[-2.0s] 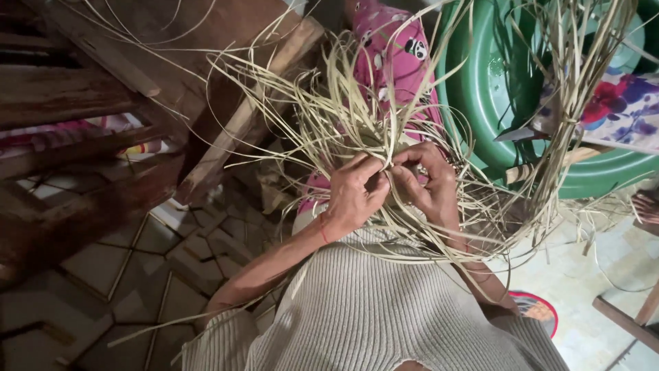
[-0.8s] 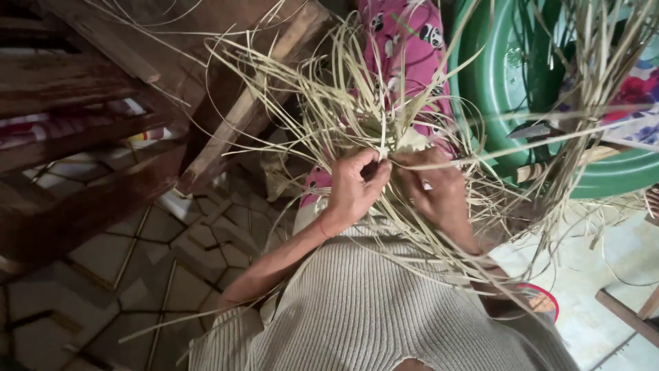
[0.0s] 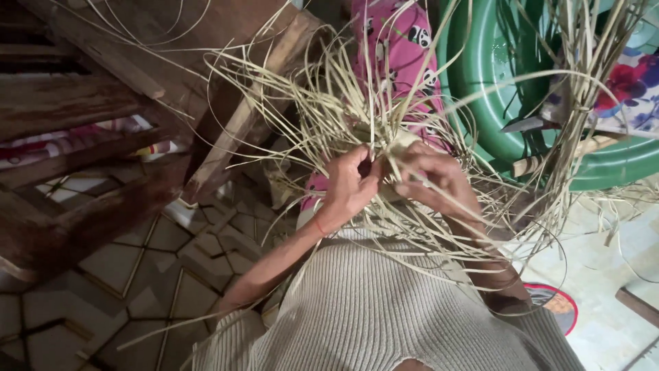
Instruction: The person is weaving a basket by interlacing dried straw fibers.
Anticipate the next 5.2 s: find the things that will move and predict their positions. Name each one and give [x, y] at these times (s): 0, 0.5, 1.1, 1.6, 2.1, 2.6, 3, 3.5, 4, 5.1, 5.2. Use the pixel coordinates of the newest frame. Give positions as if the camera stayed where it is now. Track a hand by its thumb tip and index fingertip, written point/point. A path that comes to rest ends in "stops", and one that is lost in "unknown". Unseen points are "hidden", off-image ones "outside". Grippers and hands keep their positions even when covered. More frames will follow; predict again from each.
left hand: [385, 156]/[381, 166] [384, 161]/[370, 172] [366, 166]/[356, 173] [365, 175]/[362, 179] [361, 169]/[368, 173] [367, 162]/[371, 161] [372, 168]/[380, 168] [377, 165]/[381, 167] [386, 168]/[385, 165] stops
right hand: [395, 192]/[400, 187] [367, 254]/[363, 246] [398, 258]/[390, 255] [494, 333]/[495, 343] [383, 190]/[372, 157] [381, 180]/[379, 169] [384, 188]/[380, 173] [384, 166]/[384, 161] [388, 157]/[389, 151] [435, 142]/[421, 145] [427, 145]/[416, 152]

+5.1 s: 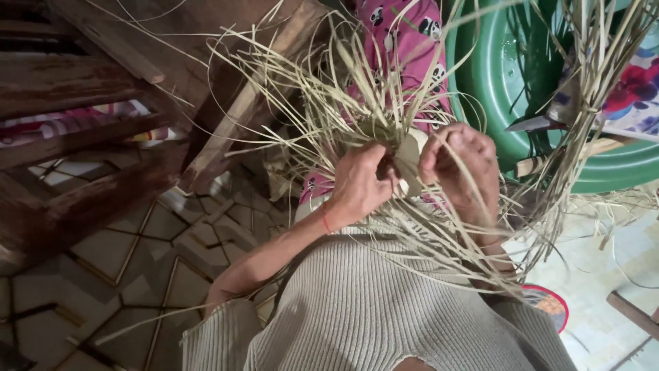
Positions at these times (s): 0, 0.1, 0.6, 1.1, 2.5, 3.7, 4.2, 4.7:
left hand: [393, 171]/[390, 165] [390, 168]/[389, 164] [389, 159]/[393, 161] [390, 160]/[392, 158] [381, 156]/[373, 168] [367, 166]/[365, 168] [371, 163]/[376, 160] [379, 165]/[381, 167]
right hand: [444, 139]/[430, 142] [436, 142]/[424, 148] [399, 176]/[404, 175] [441, 171]/[444, 154] [359, 215]/[358, 176] [383, 178]/[376, 152] [386, 181]/[383, 166] [390, 160]/[391, 151]

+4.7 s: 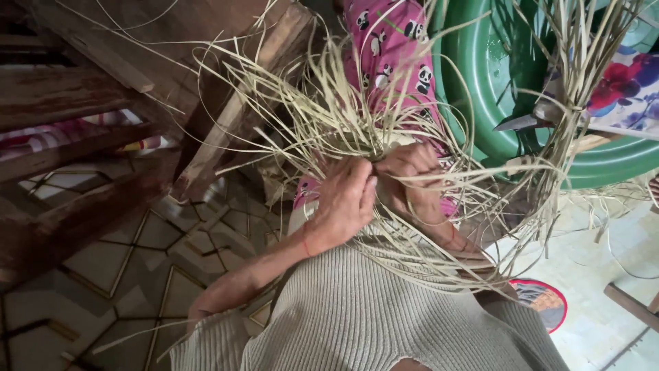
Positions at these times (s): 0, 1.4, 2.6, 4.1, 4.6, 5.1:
partly woven straw basket: [381, 163] [387, 161] [385, 156] [394, 156] stops
left hand: [371, 174]/[374, 176] [387, 168]/[380, 166] [383, 156]/[377, 164] [384, 150]/[379, 165] [377, 159]/[370, 170] [378, 164]/[373, 167]
right hand: [382, 168]/[384, 159] [390, 155]/[391, 149] [475, 162]/[456, 204] [380, 246]/[391, 208] [387, 273]/[374, 264] [357, 277]/[342, 270]

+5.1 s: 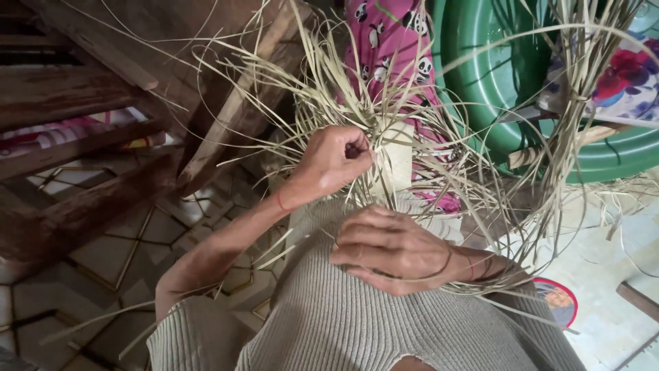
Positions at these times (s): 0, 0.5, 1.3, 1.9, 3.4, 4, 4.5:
left hand: [371, 157]/[365, 160] [359, 151]/[356, 158] [358, 159]/[367, 159] [366, 153]/[373, 151] [381, 153]/[390, 151] [382, 157]/[381, 147] [378, 154]/[382, 151]
right hand: [349, 269]/[334, 263] [389, 191]/[377, 175] [384, 177]/[387, 151] [380, 172]/[376, 158] [409, 170]/[403, 161] [386, 141]/[390, 138] [381, 150]/[385, 139]

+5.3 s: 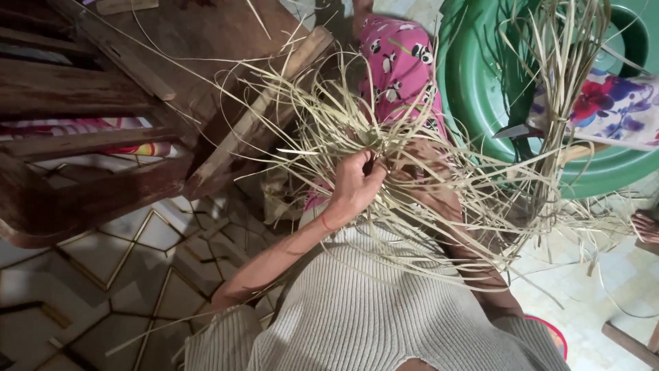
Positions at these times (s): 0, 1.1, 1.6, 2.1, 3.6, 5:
partly woven straw basket: [385, 157] [393, 164] [409, 162] [386, 158] [370, 169] [380, 166]
left hand: [385, 163]/[383, 174] [394, 165]/[391, 167] [414, 154]/[414, 151] [379, 160]/[373, 169] [350, 183]/[345, 157] [362, 170]/[371, 172]
right hand: [410, 194]/[414, 196] [606, 257]/[607, 256] [401, 188]/[406, 177] [401, 170]/[410, 169] [382, 180]/[370, 168] [380, 173]/[378, 169]

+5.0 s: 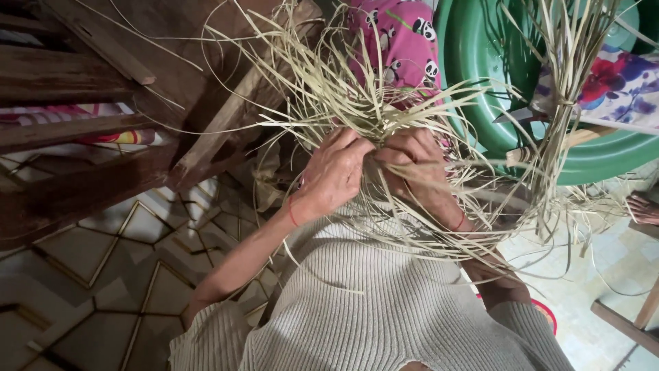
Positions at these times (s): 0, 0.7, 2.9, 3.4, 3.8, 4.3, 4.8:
left hand: [357, 155]/[367, 156] [370, 162]/[379, 152] [375, 155]/[379, 153] [378, 149]/[374, 146] [386, 147]/[371, 145] [381, 154]/[384, 149] [376, 147]/[375, 145]
right hand: [377, 158]/[375, 153] [382, 157]/[380, 154] [444, 142]/[434, 149] [416, 171]/[397, 163] [423, 153]/[412, 147] [389, 157]/[385, 141] [386, 168]/[392, 157]

